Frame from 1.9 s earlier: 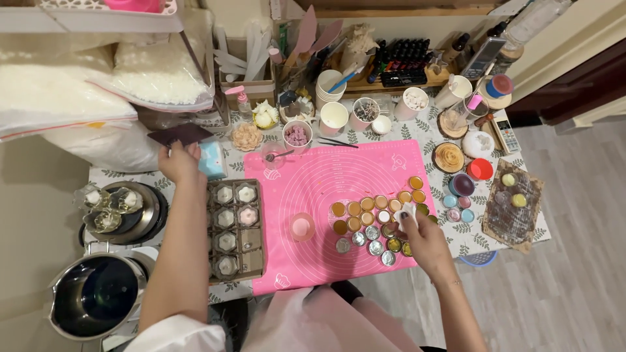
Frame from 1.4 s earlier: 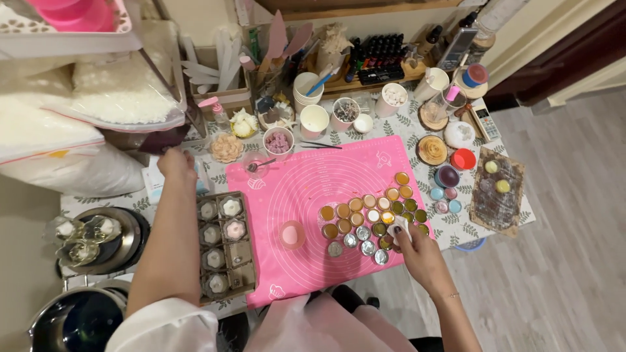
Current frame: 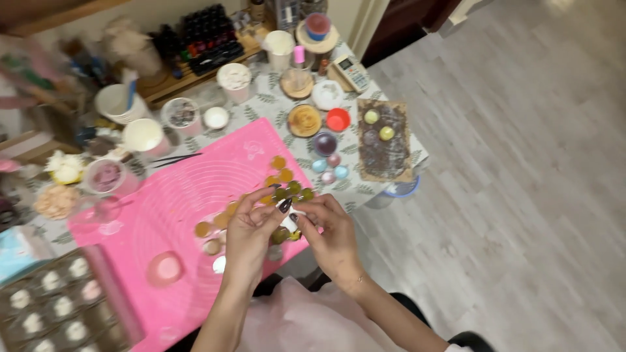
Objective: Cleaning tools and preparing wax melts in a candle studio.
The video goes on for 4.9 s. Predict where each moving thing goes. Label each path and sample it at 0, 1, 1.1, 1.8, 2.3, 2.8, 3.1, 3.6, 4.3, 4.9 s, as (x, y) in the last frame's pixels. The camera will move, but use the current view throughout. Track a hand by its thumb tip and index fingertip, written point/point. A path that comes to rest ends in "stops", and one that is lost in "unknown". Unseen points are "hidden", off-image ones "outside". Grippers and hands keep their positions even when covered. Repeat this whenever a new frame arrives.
crumpled white tissue: (288, 217) (421, 189) (413, 181) hidden hidden hidden hidden hidden hidden hidden
small metal spoon: (98, 215) (98, 215) (98, 215) (98, 215) (98, 215) (98, 215) (98, 215) (98, 215) (110, 210) outside
left hand: (283, 214)/(277, 192) (416, 141)/(396, 111) (390, 134)/(368, 109) (289, 150)/(233, 154) (189, 253)/(141, 274) outside/(69, 351) outside outside outside outside
right hand: (298, 224)/(295, 212) (426, 191)/(426, 190) (418, 186)/(418, 187) (427, 168)/(433, 166) (377, 167)/(378, 154) (271, 242)/(272, 227) (209, 266)/(208, 248) (156, 294)/(150, 278) (122, 207)/(129, 191) outside

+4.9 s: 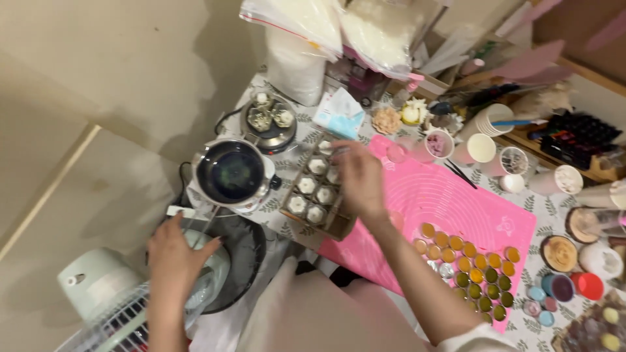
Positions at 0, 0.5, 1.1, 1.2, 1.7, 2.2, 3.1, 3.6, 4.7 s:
small metal spoon: (331, 147) (240, 167) (246, 158) (251, 151) (239, 158) (253, 148) (255, 145) (241, 145) (226, 158)
left hand: (216, 240)/(177, 212) (209, 227)/(199, 219) (207, 224)/(199, 218) (207, 224)/(200, 216) (206, 223)/(199, 222) (207, 226)/(198, 230) stops
right hand: (349, 149)/(334, 146) (244, 166)/(240, 165) (254, 153)/(253, 154) (256, 149)/(253, 147) (243, 153)/(243, 156) (257, 147)/(256, 147) (260, 143)/(260, 145) (244, 143)/(243, 141) (229, 161)/(225, 156)

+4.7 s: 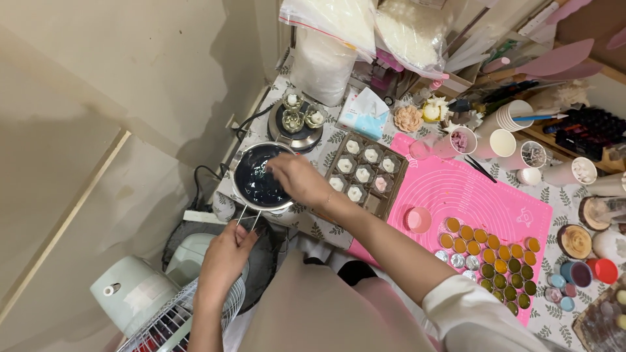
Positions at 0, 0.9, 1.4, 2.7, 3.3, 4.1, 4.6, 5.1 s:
small metal spoon: (268, 167) (309, 181) (439, 159) hidden hidden (438, 161) stops
empty silver tealight tin: (471, 277) (471, 277) (471, 277) (471, 277) (471, 277) (503, 275) (476, 192) (511, 192)
empty silver tealight tin: hidden (477, 290) (477, 290) (477, 290) (481, 293) (510, 286) (517, 241) (524, 197)
left hand: (255, 233)/(244, 240) (254, 236)/(233, 218) unknown
right hand: (274, 170)/(269, 165) (350, 181)/(339, 178) (455, 167)/(450, 164) outside (475, 291)/(483, 280) (499, 287)/(503, 281) (478, 207)/(477, 198) (490, 249)/(494, 247)

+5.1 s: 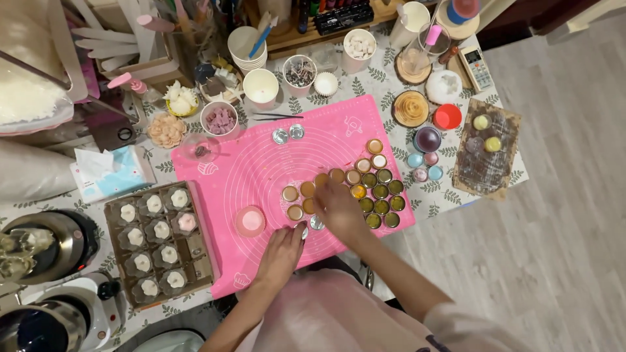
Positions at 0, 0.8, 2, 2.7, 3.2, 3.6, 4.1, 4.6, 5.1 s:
empty silver tealight tin: hidden (265, 148) (270, 136) (261, 136) stops
empty silver tealight tin: (303, 232) hidden (333, 213) (324, 116) (333, 121) stops
empty silver tealight tin: (317, 223) (322, 189) (279, 132) stops
left hand: (302, 243)/(302, 223) (267, 158)/(261, 144) (284, 174)/(271, 148) (265, 189)/(238, 163) (273, 173)/(259, 154) (312, 174)/(300, 148) (289, 190)/(271, 171) (324, 200)/(314, 180) (336, 213)/(334, 186)
right hand: (314, 200)/(316, 195) (326, 206)/(326, 201) (333, 225)/(334, 220) (327, 129)/(325, 121) (371, 197)/(372, 189) (376, 209)/(375, 204) (367, 211)/(364, 205) (382, 300)/(397, 296) outside

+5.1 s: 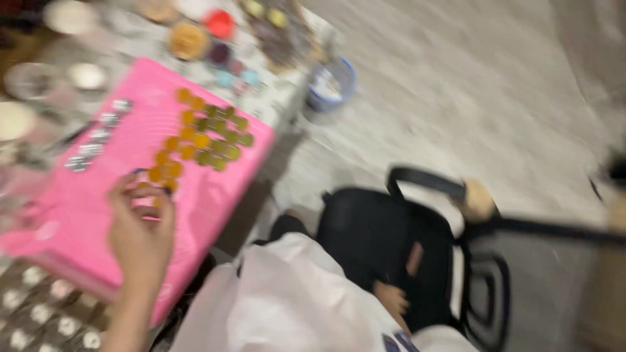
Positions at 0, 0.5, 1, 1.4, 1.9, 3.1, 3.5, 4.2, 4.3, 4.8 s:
left hand: (165, 197)/(133, 176) (141, 235)/(97, 238) (168, 147)/(125, 138) (184, 57)/(143, 36) (221, 32)/(191, 19) (149, 278)/(136, 290) outside outside outside outside
right hand: (379, 280)/(387, 283) (353, 147)/(349, 147) (309, 73)/(301, 69) (362, 74)/(359, 71) (375, 31)/(372, 29) (236, 109)/(224, 122) (205, 144)/(198, 154) (92, 291)/(95, 292) (84, 295)/(85, 294) (74, 304)/(78, 300)

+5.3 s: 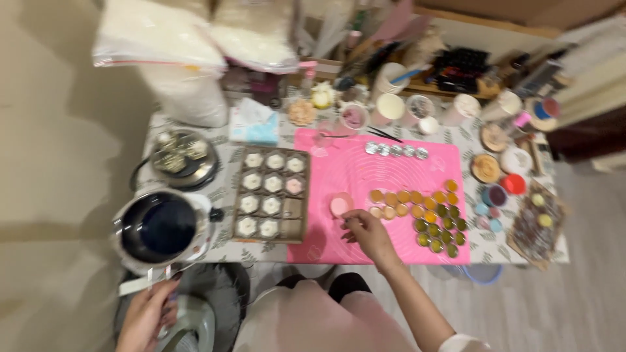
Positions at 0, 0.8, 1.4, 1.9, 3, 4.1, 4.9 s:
steel melting pot: (159, 228) (133, 215) (111, 233) (86, 257) (4, 299) outside (12, 301)
glass flower candle holder: (269, 229) (269, 229) (269, 229) (269, 229) (247, 207) (152, 216) (152, 216)
glass flower candle holder: (246, 227) (246, 227) (246, 227) (246, 227) (246, 227) (250, 222) (190, 213)
left hand: (173, 284)/(169, 296) (156, 294)/(156, 293) (148, 303)/(152, 318) (142, 317)/(144, 334) (99, 350)/outside outside (104, 350)/outside
right hand: (351, 220)/(344, 218) (397, 236)/(391, 232) (330, 224)/(330, 216) (280, 217)/(279, 211) (258, 203)/(267, 204) (254, 216)/(251, 214) (199, 201)/(205, 200)

